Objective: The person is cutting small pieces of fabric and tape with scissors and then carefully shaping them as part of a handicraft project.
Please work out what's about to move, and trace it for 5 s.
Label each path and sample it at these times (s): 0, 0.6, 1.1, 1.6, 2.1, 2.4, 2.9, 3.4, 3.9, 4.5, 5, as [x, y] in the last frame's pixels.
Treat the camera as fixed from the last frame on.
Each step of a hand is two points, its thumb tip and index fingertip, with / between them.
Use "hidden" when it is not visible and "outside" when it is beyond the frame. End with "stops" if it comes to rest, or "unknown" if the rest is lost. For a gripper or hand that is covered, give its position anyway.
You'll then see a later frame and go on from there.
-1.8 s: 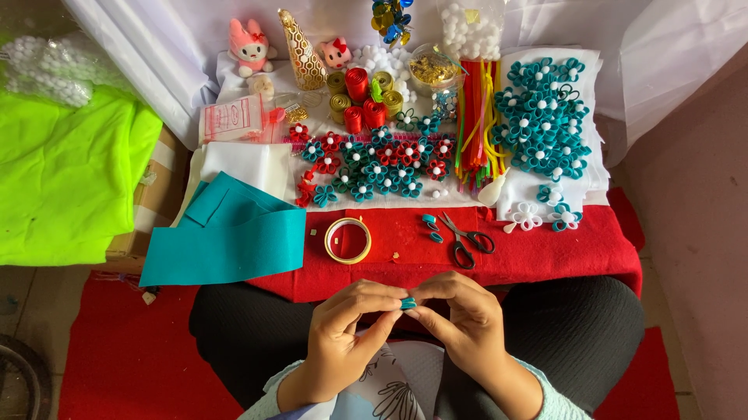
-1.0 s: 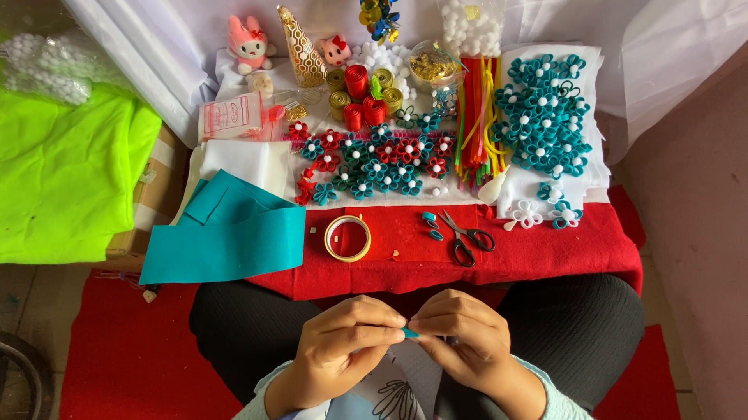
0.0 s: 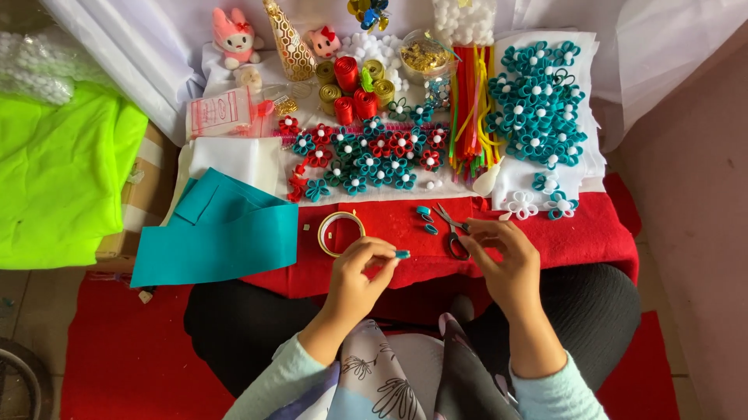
roll of yellow tape: [340, 233] [340, 233] [346, 233] [357, 294] [357, 368] [365, 374] [371, 373] stops
black-handled scissors: [456, 232] [462, 229] [465, 239] [477, 280] [452, 343] [458, 351] [459, 351] [456, 349] stops
small teal fabric petal: [402, 254] [412, 227] [403, 234] stops
left hand: [394, 262]/[391, 256] [403, 233]/[404, 230] [353, 255]/[349, 207] [361, 333]/[364, 260] [358, 415]/[387, 309] outside/[398, 313] outside/[393, 311] outside/[393, 306] stops
right hand: [463, 243]/[469, 224] [466, 254]/[475, 231] [464, 263]/[481, 254] [465, 298]/[469, 280] [448, 381]/[468, 341] [454, 387]/[475, 346] [453, 392]/[471, 350] [452, 387]/[469, 350] [454, 388]/[466, 351] [454, 385]/[472, 352] [449, 378]/[479, 348]

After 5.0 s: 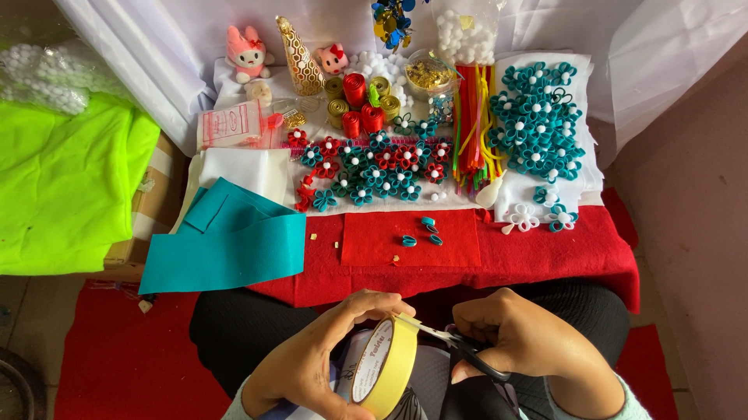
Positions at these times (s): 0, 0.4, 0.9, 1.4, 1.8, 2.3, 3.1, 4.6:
roll of yellow tape: [385, 366] [377, 367] [361, 250] [359, 241] stops
black-handled scissors: [462, 346] [461, 338] [459, 314] [458, 315] [442, 320] [439, 322] [425, 323] [424, 313]
small snippet of tape: hidden [412, 313] [427, 287] [425, 293] [412, 305] [408, 286] [401, 274] [401, 270]
left hand: outside/[401, 305] [362, 418]/[398, 292] [374, 275]/[363, 203] [401, 276]/[408, 233] [402, 306]/[418, 253] [400, 285]/[398, 235] [387, 284]/[359, 225] [387, 281]/[361, 228]
right hand: [454, 382]/[483, 352] [453, 375]/[484, 346] [455, 344]/[470, 320] [452, 348]/[459, 304] [443, 354]/[446, 305] [437, 358]/[442, 307] [411, 342]/[417, 336] [406, 329]/[423, 329]

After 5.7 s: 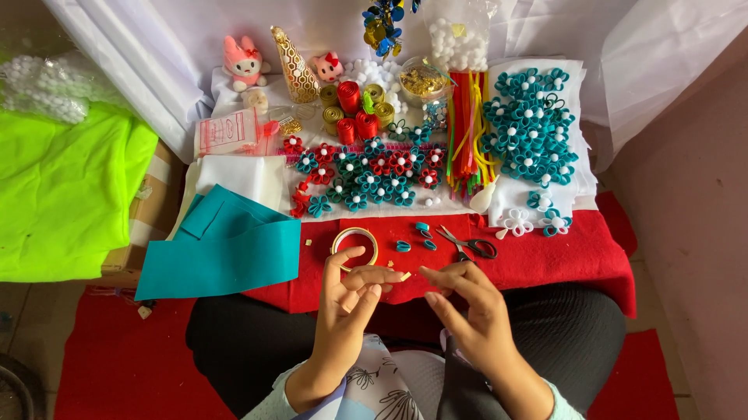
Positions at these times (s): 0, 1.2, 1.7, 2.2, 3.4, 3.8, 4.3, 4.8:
small teal fabric petal: [402, 246] [402, 246] [402, 246] [402, 246] [408, 244] [411, 288] [384, 304] [385, 301]
small snippet of tape: [404, 276] [393, 287] [401, 297] [401, 299] [456, 286] [423, 311] [406, 317] [399, 305]
left hand: [378, 291]/[365, 249] [389, 296]/[353, 254] [397, 304]/[360, 274] [394, 306]/[362, 280] [403, 249]/[410, 236] [408, 293]/[411, 281] [393, 313]/[395, 301] [390, 311]/[394, 299]
right hand: [428, 299]/[421, 273] [406, 316]/[400, 293] [410, 303]/[400, 296] [410, 305]/[407, 301] [459, 293]/[458, 295] [429, 322]/[431, 316] [416, 325]/[414, 318] [412, 313]/[410, 305]

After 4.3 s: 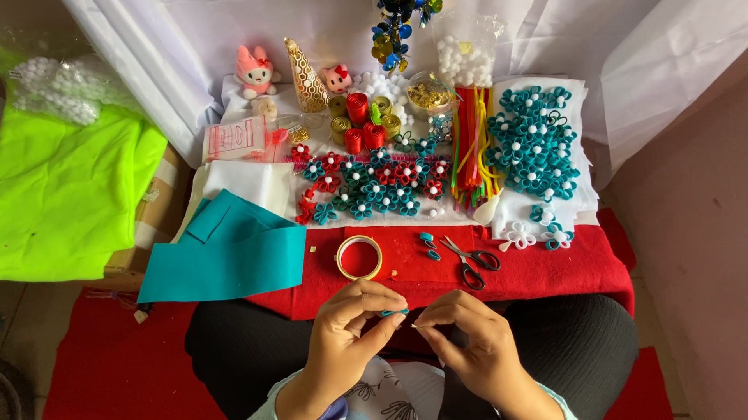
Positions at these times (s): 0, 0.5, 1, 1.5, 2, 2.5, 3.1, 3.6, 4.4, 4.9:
small teal fabric petal: [394, 312] [394, 309] [396, 308] [394, 310] [392, 309] [392, 307] [392, 307] [386, 302] [379, 301] [387, 305]
small teal fabric petal: [434, 255] [434, 255] [434, 255] [434, 255] [434, 255] [434, 255] [434, 255] [434, 255] [427, 269] [403, 335]
small snippet of tape: [414, 325] [407, 314] [407, 312] [407, 311] [405, 311] hidden hidden hidden hidden hidden
left hand: [402, 321]/[404, 309] [399, 320]/[403, 307] [400, 322]/[404, 305] [400, 322]/[402, 306] [401, 321]/[399, 309] [399, 320]/[397, 306] [400, 320]/[396, 306] [392, 314]/[389, 300] [389, 311]/[384, 296] [396, 317]/[390, 300]
right hand: [424, 334]/[422, 326] [420, 322]/[419, 314] [419, 321]/[418, 315] [419, 319]/[417, 313] [417, 318]/[414, 312] [417, 319]/[413, 312] [414, 317]/[409, 313] [448, 263]/[449, 257] [435, 280]/[431, 269] [416, 337]/[411, 326]

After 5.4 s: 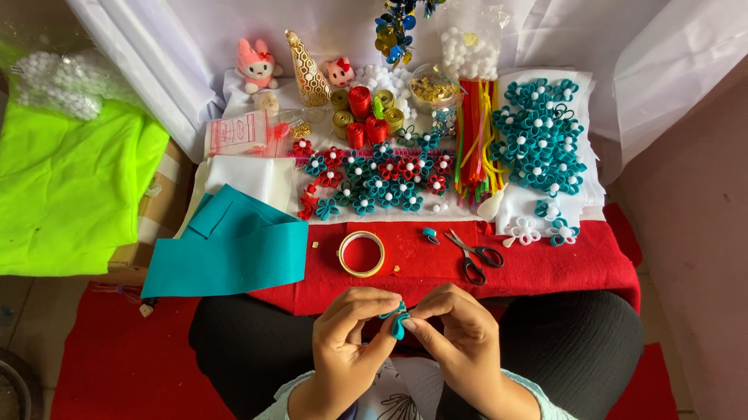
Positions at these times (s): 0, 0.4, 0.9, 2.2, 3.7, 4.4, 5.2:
small teal fabric petal: [392, 310] [390, 312] [401, 314] [409, 312] [419, 258] stops
small teal fabric petal: [400, 327] [398, 322] [402, 319] [411, 314] [419, 264] stops
left hand: [401, 324]/[396, 303] [396, 323]/[395, 300] [401, 333]/[402, 307] [401, 319]/[406, 301] [377, 284]/[374, 263] [397, 306]/[399, 274] [394, 301]/[390, 264]
right hand: [408, 326]/[414, 324] [406, 323]/[414, 321] [410, 324]/[421, 318] [418, 324]/[420, 311] [455, 237]/[457, 234] [421, 316]/[411, 299] [417, 316]/[404, 297]

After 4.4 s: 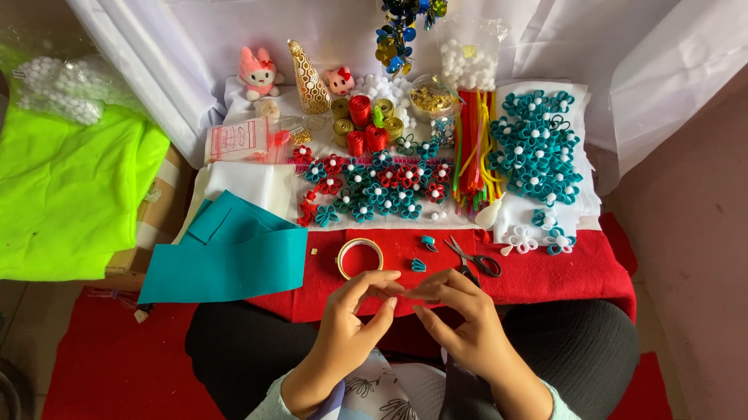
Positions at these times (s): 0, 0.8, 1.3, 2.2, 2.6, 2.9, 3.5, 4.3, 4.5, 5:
small teal fabric petal: [417, 262] [417, 262] [417, 262] [417, 262] [417, 262] [417, 262] [421, 256] [422, 254] [426, 260] [408, 292]
small teal fabric petal: [417, 268] [417, 268] [417, 268] [417, 268] [417, 268] [417, 268] [421, 259] [423, 256] [426, 261] [408, 294]
left hand: [396, 306]/[398, 274] [393, 301]/[389, 265] [392, 309]/[391, 266] [400, 312]/[379, 266] [401, 310]/[387, 275] [402, 307]/[384, 268] [415, 274]/[423, 245] [420, 260]/[427, 249] [428, 269]/[436, 256] [411, 304]/[415, 290]
right hand: [420, 316]/[410, 300] [416, 316]/[403, 297] [416, 323]/[401, 304] [416, 313]/[409, 306] [415, 312]/[414, 304] [418, 307]/[415, 305] [470, 287]/[467, 287] [481, 295]/[476, 293] [473, 296]/[469, 296] [435, 302]/[430, 302]

